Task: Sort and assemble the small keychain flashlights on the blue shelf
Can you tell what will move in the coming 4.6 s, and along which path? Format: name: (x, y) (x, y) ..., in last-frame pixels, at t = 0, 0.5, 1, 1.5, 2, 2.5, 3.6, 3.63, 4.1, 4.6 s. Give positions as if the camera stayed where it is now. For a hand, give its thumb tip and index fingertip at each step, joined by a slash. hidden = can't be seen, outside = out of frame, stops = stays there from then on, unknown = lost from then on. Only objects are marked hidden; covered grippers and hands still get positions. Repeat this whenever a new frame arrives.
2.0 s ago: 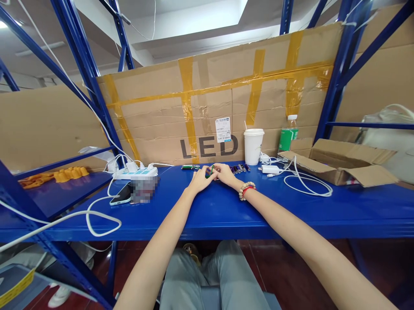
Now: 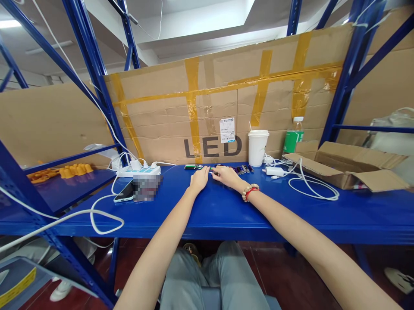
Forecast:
green keychain flashlight: (211, 169) (213, 167) (213, 165) (216, 161) (213, 172) (212, 173) (211, 172) stops
left hand: (209, 168)/(210, 170) (212, 168)/(213, 172) (215, 168)/(215, 174) (217, 173)/(216, 175) (211, 177)/(212, 172) (211, 175)/(213, 169) (212, 172)/(214, 169) (212, 172)/(214, 169) stops
right hand: (213, 174)/(212, 174) (215, 170)/(213, 171) (215, 168)/(212, 165) (217, 165)/(214, 161) (216, 170)/(213, 170) (217, 168)/(215, 168) (221, 163)/(219, 166) (222, 162)/(220, 165) (231, 162)/(230, 163) (226, 164)/(223, 163)

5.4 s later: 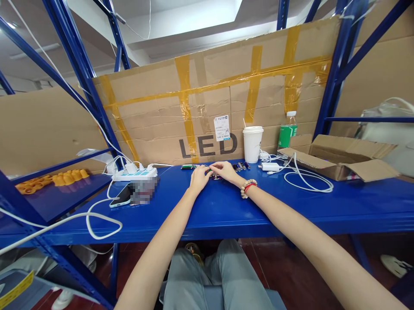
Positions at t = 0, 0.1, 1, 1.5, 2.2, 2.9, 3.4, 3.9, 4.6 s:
left hand: (213, 171)/(213, 172) (212, 170)/(212, 171) (204, 170)/(205, 169) (202, 171)/(205, 170) (202, 172)/(206, 176) (199, 176)/(200, 174) (200, 175)/(200, 172) (203, 173)/(199, 169) (201, 174)/(202, 172)
right hand: (210, 167)/(208, 169) (211, 166)/(210, 168) (245, 165)/(245, 163) (242, 164)/(241, 162) (206, 174)/(204, 174) (208, 175)/(206, 175) stops

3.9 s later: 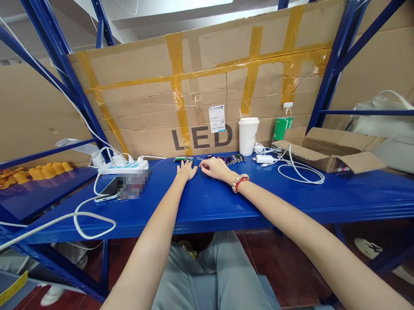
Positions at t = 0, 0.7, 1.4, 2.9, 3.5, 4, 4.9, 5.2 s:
left hand: (196, 165)/(193, 161) (194, 166)/(195, 165) (197, 163)/(197, 166) (198, 159)/(200, 159) (194, 152)/(198, 159) (206, 157)/(202, 160) (199, 155)/(200, 161) (201, 156)/(201, 163)
right hand: (202, 167)/(201, 168) (203, 168)/(201, 169) (203, 167)/(201, 167) (201, 165)/(200, 166) (201, 162)/(201, 162) (209, 153)/(205, 153) stops

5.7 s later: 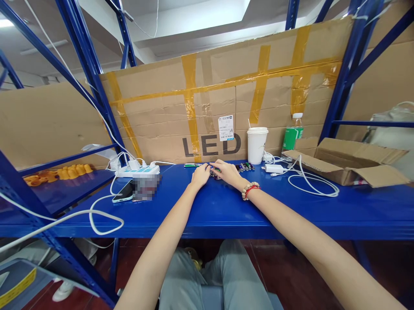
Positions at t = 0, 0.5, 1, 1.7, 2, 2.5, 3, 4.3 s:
left hand: (209, 166)/(211, 170) (208, 165)/(210, 172) (208, 165)/(209, 172) (208, 164)/(209, 173) (208, 162)/(209, 171) (209, 162)/(212, 171) (202, 160)/(207, 170) (216, 161)/(216, 169)
right hand: (212, 169)/(209, 164) (212, 172)/(210, 171) (209, 172)/(208, 174) (209, 172)/(211, 178) (210, 168)/(208, 171) (215, 162)/(210, 162) (220, 166)/(216, 165) (217, 159)/(216, 161)

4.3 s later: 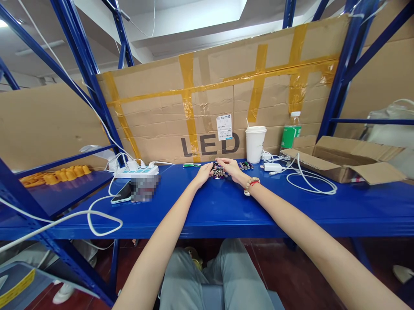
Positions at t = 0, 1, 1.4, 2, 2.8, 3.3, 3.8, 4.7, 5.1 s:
black keychain flashlight: hidden hidden hidden (218, 162) (227, 163) (246, 152) (256, 152) (250, 160) (249, 162)
left hand: (215, 160)/(215, 168) (211, 163)/(211, 163) (209, 162)/(209, 162) (216, 165)/(215, 162) (223, 176)/(222, 174) (223, 178)/(219, 170) (218, 171)/(217, 172) (215, 170)/(215, 170) (212, 170)/(212, 170)
right hand: (216, 159)/(215, 160) (211, 171)/(212, 170) (216, 169)/(219, 174) (215, 165)/(217, 167) (224, 165)/(223, 163) (243, 152)/(244, 150) (254, 150)/(252, 148) (250, 163)/(248, 158) (249, 165)/(246, 161)

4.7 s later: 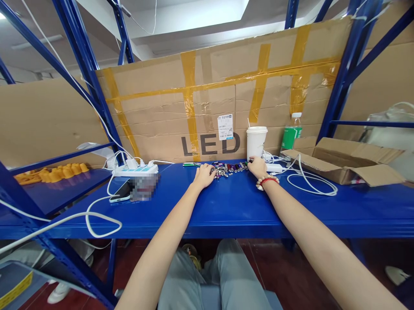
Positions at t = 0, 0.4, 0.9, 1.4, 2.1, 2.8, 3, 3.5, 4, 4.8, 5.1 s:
right hand: (250, 164)/(249, 158) (249, 166)/(247, 161) (244, 165)/(245, 164) (243, 165)/(244, 165) (226, 167)/(232, 162) (232, 168)/(234, 167) stops

